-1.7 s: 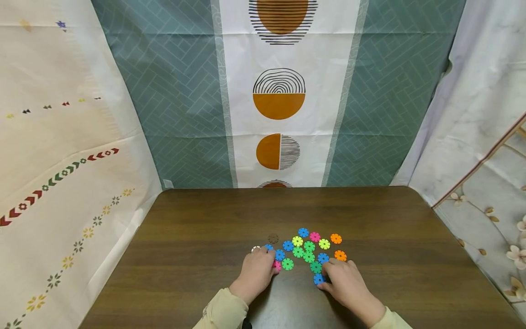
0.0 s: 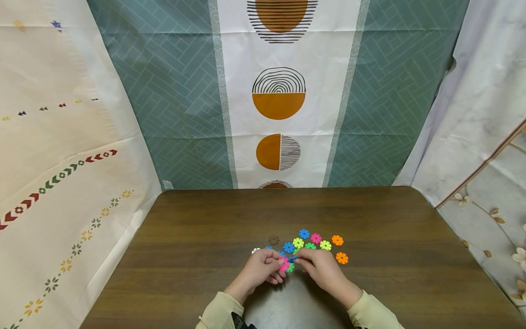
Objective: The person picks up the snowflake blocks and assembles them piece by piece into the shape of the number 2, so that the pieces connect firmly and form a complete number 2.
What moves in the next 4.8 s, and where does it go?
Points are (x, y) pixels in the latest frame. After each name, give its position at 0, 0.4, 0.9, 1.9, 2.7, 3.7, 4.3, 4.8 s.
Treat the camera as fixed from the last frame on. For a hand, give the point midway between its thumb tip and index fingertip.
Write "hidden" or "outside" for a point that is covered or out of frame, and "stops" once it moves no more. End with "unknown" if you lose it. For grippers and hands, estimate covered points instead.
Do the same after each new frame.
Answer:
pink snowflake block: (284, 265) (284, 271) (276, 261) (270, 261) (270, 261) (270, 265) (263, 262) (260, 261)
blue snowflake block: (293, 260) (290, 265) (286, 258) (279, 259) (279, 261) (278, 265) (268, 258) (267, 257)
green snowflake block: (290, 268) (290, 268) (290, 268) (292, 258) (290, 262) (287, 266) (278, 256) (275, 254)
right hand: (293, 263) (290, 265) (288, 263) (290, 257) (288, 260) (284, 261) (279, 253) (281, 261)

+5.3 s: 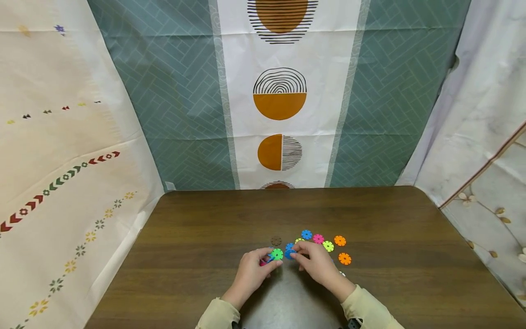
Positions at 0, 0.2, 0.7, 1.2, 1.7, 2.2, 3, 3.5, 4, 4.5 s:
pink snowflake block: (263, 263) (265, 262) (263, 266) (261, 270) (260, 274) hidden hidden hidden (260, 285) (255, 283)
blue snowflake block: (269, 259) (271, 258) (273, 262) (261, 259) (255, 259) (256, 261) hidden hidden hidden hidden
green snowflake block: (277, 254) (278, 254) (281, 259) (267, 255) (260, 254) (261, 257) (268, 257) (270, 262) (270, 268) (258, 264)
blue snowflake block: (289, 254) (289, 255) (289, 260) (277, 250) (268, 249) (269, 252) (277, 255) (278, 260) hidden hidden
blue snowflake block: hidden hidden (271, 250) (272, 253) (274, 257) (276, 260) (287, 253) (285, 259) (281, 257) (264, 249)
left hand: (278, 258) (279, 257) (280, 262) (273, 254) (265, 253) (267, 256) (274, 258) (275, 264) (276, 255) (260, 252)
right hand: (288, 256) (288, 257) (287, 262) (280, 255) (268, 253) (275, 261) (284, 253) (282, 259) (281, 255) (272, 249)

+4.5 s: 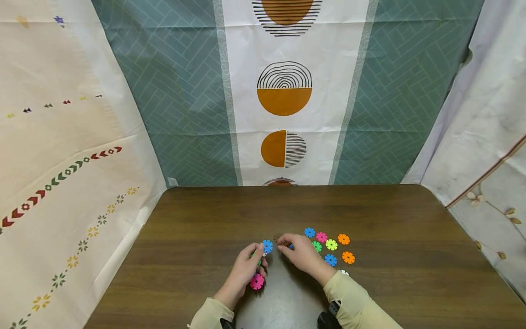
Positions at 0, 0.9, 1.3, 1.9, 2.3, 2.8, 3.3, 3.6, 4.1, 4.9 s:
pink snowflake block: (257, 281) (256, 284) (257, 285) (261, 288) (265, 295) (261, 297) (263, 299) (264, 297) (266, 298) (275, 303)
blue snowflake block: hidden hidden hidden hidden (262, 285) (258, 286) (259, 288) (260, 287) (263, 288) (269, 294)
green snowflake block: (261, 262) (258, 265) (259, 265) (262, 272) (264, 276) (260, 277) (261, 279) (261, 277) (264, 278) (264, 285)
blue snowflake block: (267, 247) (266, 247) (266, 248) (274, 253) (265, 253) (260, 255) (263, 256) (261, 254) (265, 255) (266, 260)
white snowflake block: hidden (271, 257) (280, 248) (281, 252) (274, 250) (273, 254) (275, 255) (274, 252) (279, 254) hidden
brown snowflake block: (278, 238) (278, 238) (278, 238) (278, 238) (278, 238) (278, 238) (282, 243) (285, 244) (287, 253) (284, 253)
left hand: (263, 251) (262, 251) (263, 250) (272, 255) (274, 251) (270, 253) (272, 255) (271, 253) (275, 255) (280, 256)
right hand: (275, 247) (270, 257) (279, 249) (280, 254) (274, 253) (275, 237) (281, 244) stops

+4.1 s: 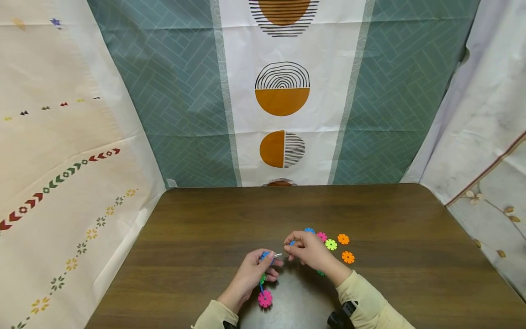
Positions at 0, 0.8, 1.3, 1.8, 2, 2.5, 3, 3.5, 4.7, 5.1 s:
pink snowflake block: (265, 299) (274, 303) (278, 299) (279, 301) (279, 302) (279, 305) (274, 306) (278, 306) (282, 308) (282, 311)
blue snowflake block: (262, 289) (269, 295) (271, 293) (271, 293) (272, 294) (272, 297) (268, 297) (271, 298) (272, 302) (273, 304)
green snowflake block: (264, 279) (264, 286) (264, 286) (264, 285) (265, 285) (265, 289) (263, 288) (266, 289) (264, 295) (266, 297)
blue snowflake block: (265, 256) (265, 260) (266, 268) (267, 266) (268, 266) (270, 270) (268, 270) (271, 271) (265, 274) (268, 277)
brown snowflake block: (286, 253) (283, 253) (273, 251) (276, 248) (277, 249) (279, 253) (278, 254) (280, 254) hidden hidden
blue snowflake block: (293, 243) (293, 246) (293, 248) (287, 247) (286, 248) (287, 251) (286, 253) (286, 252) (281, 256) (283, 258)
right hand: (282, 249) (282, 246) (291, 248) (287, 248) (287, 249) (288, 254) stops

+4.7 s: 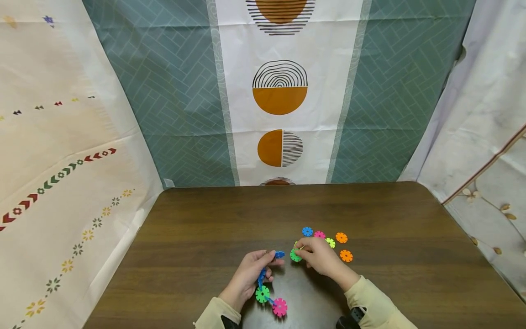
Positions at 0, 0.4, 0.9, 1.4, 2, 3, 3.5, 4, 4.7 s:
blue snowflake block: (270, 302) (272, 304) (274, 305) (271, 306) (271, 301) (271, 303) (268, 307) (271, 310) (275, 312)
green snowflake block: (262, 294) (265, 296) (266, 297) (262, 298) (262, 295) (263, 297) (260, 299) (262, 305) (266, 309)
blue snowflake block: (261, 282) (263, 285) (265, 285) (261, 287) (261, 283) (260, 285) (259, 289) (258, 293) (260, 296)
blue snowflake block: (279, 255) (282, 257) (284, 257) (281, 260) (278, 254) (279, 255) (274, 257) (269, 259) (267, 261)
green snowflake block: (296, 255) (292, 255) (292, 256) (290, 258) (285, 252) (287, 255) (283, 255) (278, 256) (276, 257)
yellow snowflake block: hidden hidden hidden (300, 249) (299, 248) (295, 252) (291, 253) (286, 251) (284, 251)
right hand: (291, 254) (288, 255) (289, 247) (298, 251) (298, 251) (292, 255) (290, 256) (303, 254) (302, 252)

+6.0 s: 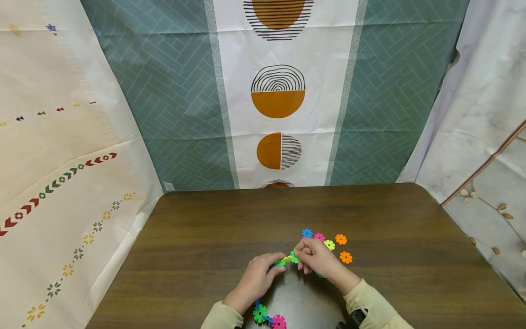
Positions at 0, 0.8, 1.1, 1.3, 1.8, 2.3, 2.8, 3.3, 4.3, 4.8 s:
dark green snowflake block: (320, 271) (320, 271) (320, 270) (318, 267) (302, 254) (301, 255) (297, 256) stops
blue snowflake block: hidden (324, 268) (324, 268) (324, 268) (324, 268) (324, 268) (324, 268) (324, 268) (312, 255) (307, 254)
right hand: (291, 255) (310, 264) (318, 273) (316, 269) (304, 258) (302, 258) (297, 259) (306, 258) (306, 252) (302, 252)

